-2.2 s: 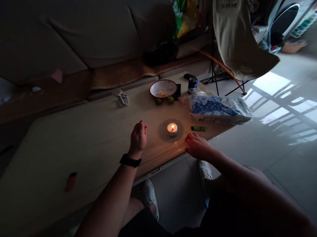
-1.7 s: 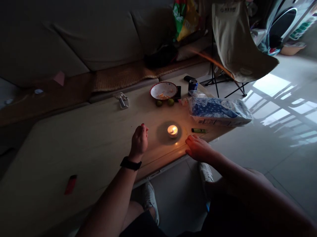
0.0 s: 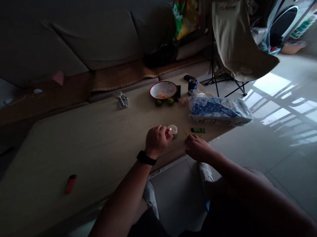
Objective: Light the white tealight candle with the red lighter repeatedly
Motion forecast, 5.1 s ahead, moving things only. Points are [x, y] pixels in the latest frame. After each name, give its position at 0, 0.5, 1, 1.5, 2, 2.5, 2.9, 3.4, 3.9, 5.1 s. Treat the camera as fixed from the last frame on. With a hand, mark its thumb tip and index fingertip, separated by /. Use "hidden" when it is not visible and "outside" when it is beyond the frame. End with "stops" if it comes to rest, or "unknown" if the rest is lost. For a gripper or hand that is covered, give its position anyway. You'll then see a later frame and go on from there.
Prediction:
red lighter: [166, 132] [166, 132] [141, 127] [140, 129] [140, 128] [140, 128] [141, 128] [161, 133] [166, 132] [141, 128]
left hand: [169, 133]/[167, 135] [168, 133]/[166, 134] [139, 123]/[145, 129] [137, 124]/[143, 130] [137, 123]/[143, 130] [137, 124]/[144, 131] [138, 125]/[145, 131] [165, 133]/[162, 135] [169, 132]/[167, 134] [139, 126]/[144, 131]

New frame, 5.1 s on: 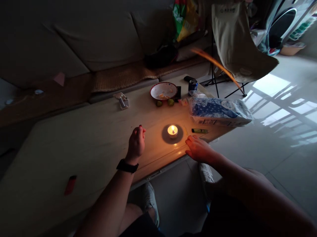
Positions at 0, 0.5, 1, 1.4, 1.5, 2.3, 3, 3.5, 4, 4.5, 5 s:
red lighter: [142, 129] [142, 130] [146, 131] [159, 134] [161, 134] [167, 133] [151, 132] [138, 132] [140, 132] [154, 134] [166, 132]
left hand: [140, 127]/[145, 132] [140, 128]/[145, 134] [150, 129]/[148, 136] [162, 132]/[159, 136] [163, 133]/[161, 136] [170, 133]/[167, 135] unknown

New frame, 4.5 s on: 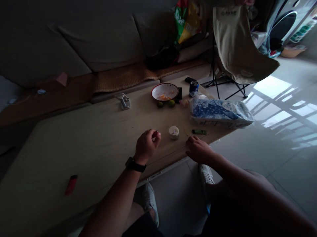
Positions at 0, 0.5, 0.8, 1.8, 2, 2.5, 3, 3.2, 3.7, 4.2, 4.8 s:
red lighter: [155, 135] [167, 133] [167, 133] [143, 129] [139, 130] [141, 131] [145, 132] [155, 134] [167, 132] [167, 132] [162, 131]
left hand: [159, 133]/[156, 137] [169, 133]/[167, 135] [170, 134]/[167, 135] [139, 125]/[145, 131] [136, 125]/[143, 132] [139, 127]/[144, 133] [146, 129]/[148, 135] [160, 133]/[156, 137] [170, 133]/[168, 134] [170, 133]/[168, 135] [166, 130]/[163, 134]

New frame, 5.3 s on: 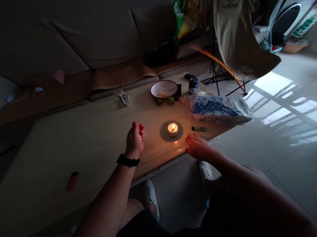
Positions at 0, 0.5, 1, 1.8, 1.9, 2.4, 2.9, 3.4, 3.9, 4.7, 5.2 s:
red lighter: [139, 127] [136, 128] [137, 129] [164, 132] [166, 130] [167, 130] [146, 125] [135, 128] [136, 129] [150, 130] [166, 130]
left hand: [136, 121]/[143, 128] [133, 122]/[140, 130] [134, 122]/[141, 130] [167, 131]/[165, 134] [168, 131]/[166, 133] [170, 132]/[167, 133] [143, 121]/[148, 127] [131, 122]/[139, 129] [132, 123]/[141, 130] [155, 128]/[152, 132] [169, 131]/[167, 133]

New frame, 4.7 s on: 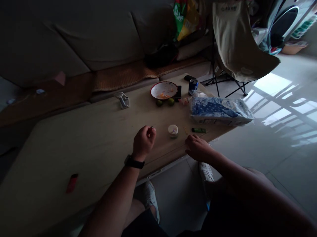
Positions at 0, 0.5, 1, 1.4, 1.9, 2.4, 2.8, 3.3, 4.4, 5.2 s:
red lighter: [150, 131] [166, 131] [167, 131] [152, 124] [137, 128] [137, 129] [138, 130] [157, 132] [162, 130] [164, 131]
left hand: [155, 129]/[152, 134] [169, 132]/[167, 134] [169, 133]/[167, 134] [152, 122]/[155, 128] [133, 121]/[140, 128] [134, 123]/[140, 129] [134, 123]/[141, 130] [161, 131]/[158, 134] [164, 132]/[162, 134] [166, 133]/[165, 135]

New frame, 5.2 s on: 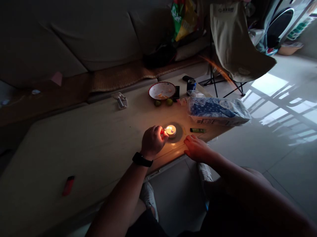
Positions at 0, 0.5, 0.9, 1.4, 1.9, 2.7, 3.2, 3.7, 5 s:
red lighter: [162, 132] [147, 131] [134, 131] [137, 131] [161, 132] [164, 132] [142, 126] [132, 131] [158, 133]

